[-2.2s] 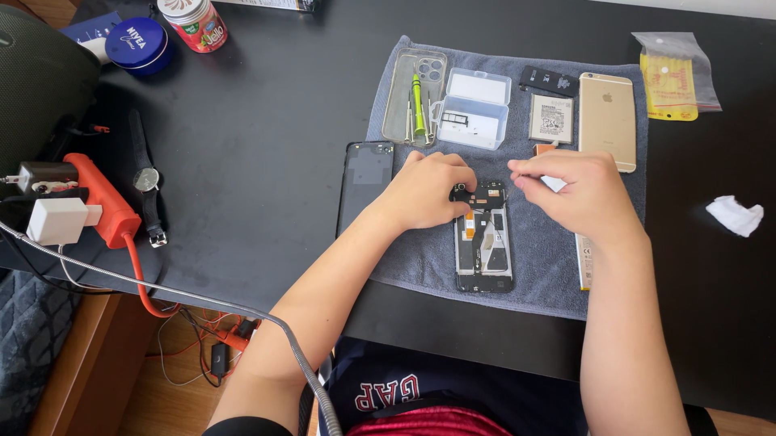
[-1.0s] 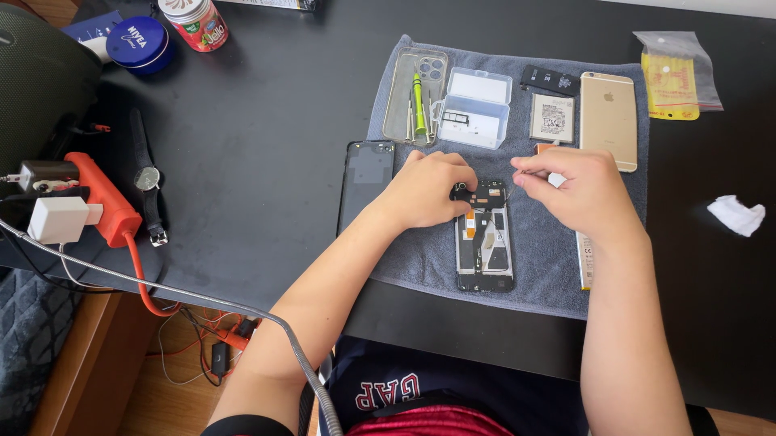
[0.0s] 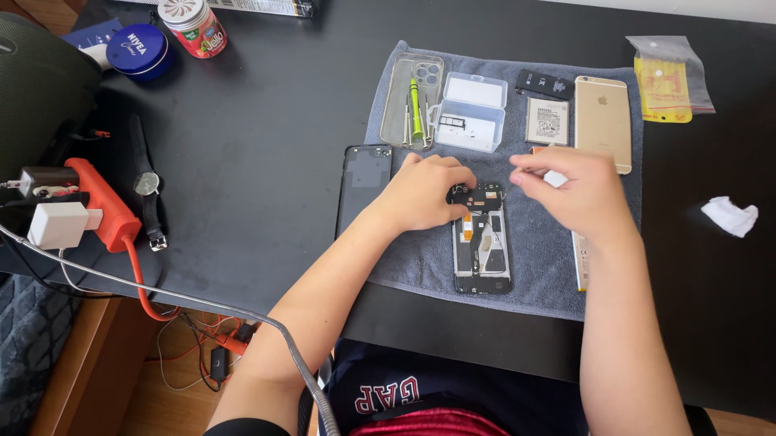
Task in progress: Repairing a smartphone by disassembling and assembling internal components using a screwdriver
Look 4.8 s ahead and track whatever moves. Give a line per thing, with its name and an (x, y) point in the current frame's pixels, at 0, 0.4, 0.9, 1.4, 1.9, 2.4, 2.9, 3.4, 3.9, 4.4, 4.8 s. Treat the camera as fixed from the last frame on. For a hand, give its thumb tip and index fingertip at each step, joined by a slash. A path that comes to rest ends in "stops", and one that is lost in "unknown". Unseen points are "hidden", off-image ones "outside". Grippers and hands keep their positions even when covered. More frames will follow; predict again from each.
thin silver screwdriver: (518, 168) (533, 163) (537, 173) (541, 177) stops
left hand: (463, 213)/(471, 192) (465, 207)/(479, 164) (465, 186)/(469, 175) (468, 124)/(473, 125) (466, 128)/(471, 128) (469, 120)/(468, 127) (462, 110)/(468, 123) (459, 113)/(462, 125) (473, 122)/(485, 119) (468, 128)/(477, 119) (467, 129)/(479, 114)
right hand: (523, 175)/(514, 166) (538, 150)/(556, 125) (541, 151)/(545, 138) (546, 150)/(545, 139) (550, 145)/(549, 135) (546, 149)/(549, 139) (544, 149)/(547, 138) (547, 147)/(550, 137) stops

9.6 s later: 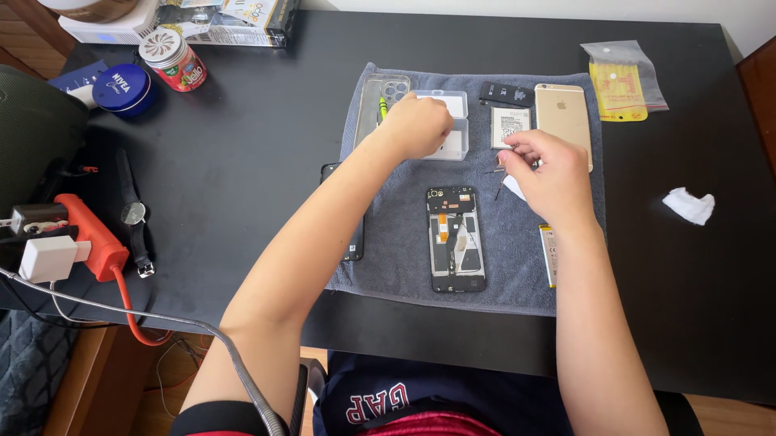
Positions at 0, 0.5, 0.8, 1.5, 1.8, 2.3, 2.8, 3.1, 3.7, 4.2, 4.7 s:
thin silver screwdriver: (502, 180) (503, 180) (502, 180) (498, 167) (465, 172) (452, 175) (465, 167) (467, 168) (453, 183) (442, 184) (436, 186)
left hand: (440, 135)/(441, 137) (440, 134)/(445, 135) (439, 135)/(443, 138) (446, 136)/(448, 134) (427, 197)/(427, 190) (426, 195)/(426, 186) (431, 189)/(432, 181) (431, 189)/(432, 182) (437, 203)/(439, 197) (432, 212)/(437, 197) (424, 205)/(432, 197)
right hand: (506, 151)/(505, 141) (507, 151)/(507, 141) (507, 152)/(507, 142) (499, 149)/(502, 139) (466, 155)/(472, 144) (468, 159)/(477, 148) (478, 152)/(489, 145) (480, 151)/(492, 145) (456, 165)/(466, 154) (446, 175)/(444, 165) (439, 182)/(434, 170)

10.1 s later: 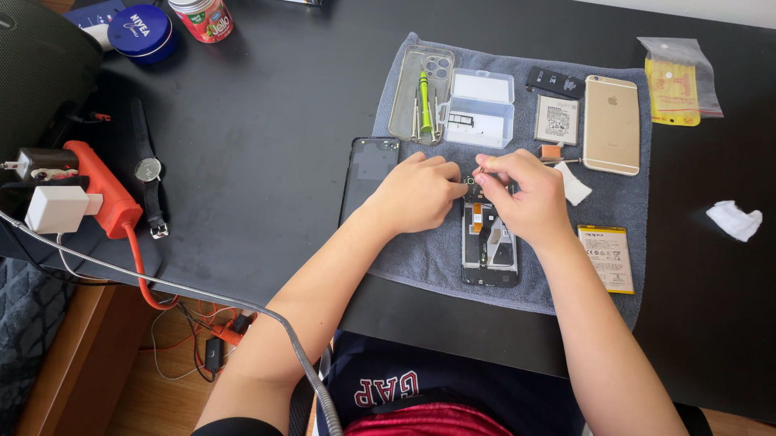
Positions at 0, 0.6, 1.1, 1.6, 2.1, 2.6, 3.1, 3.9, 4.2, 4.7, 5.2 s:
thin silver screwdriver: (478, 172) (485, 167) (546, 154) (548, 153) (549, 153) stops
left hand: (449, 195)/(454, 198) (449, 195)/(455, 198) (447, 156)/(445, 157) (454, 113)/(457, 112) (455, 114)/(461, 116) (457, 114)/(465, 109) (457, 120)/(462, 113) (461, 109)/(468, 110) (456, 109)/(463, 106) (456, 112)/(465, 114) (455, 120)/(463, 116)
right hand: (480, 174)/(478, 168) (486, 169)/(483, 152) (555, 134)/(574, 115) (553, 134)/(571, 115) (556, 132)/(575, 115) stops

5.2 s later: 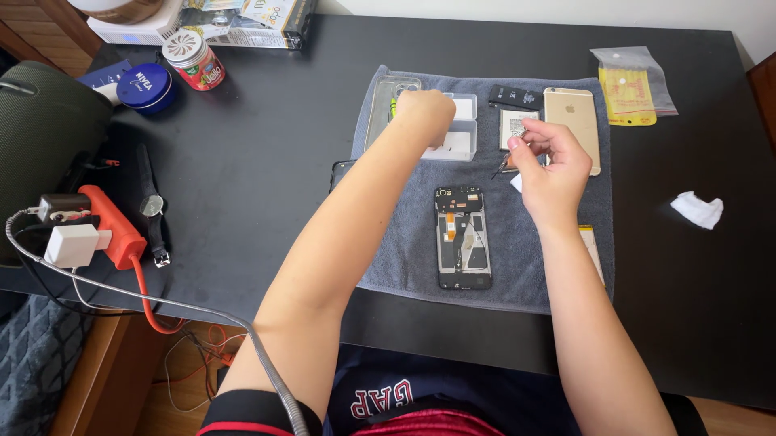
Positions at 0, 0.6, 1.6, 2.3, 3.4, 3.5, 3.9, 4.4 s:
thin silver screwdriver: (508, 156) (509, 156) (507, 156) (477, 163) stops
left hand: (426, 137)/(433, 133) (433, 132)/(441, 128) (440, 152)/(444, 151) (439, 188)/(445, 182) (444, 184)/(451, 176) (444, 185)/(451, 176) (446, 182)/(452, 173) (447, 179)/(452, 171)
right hand: (512, 138)/(524, 121) (512, 137)/(525, 119) (511, 137)/(526, 119) (490, 151)/(500, 135) (488, 150)/(498, 137) (489, 150)/(500, 136) (491, 148)/(502, 136) (496, 143)/(510, 135)

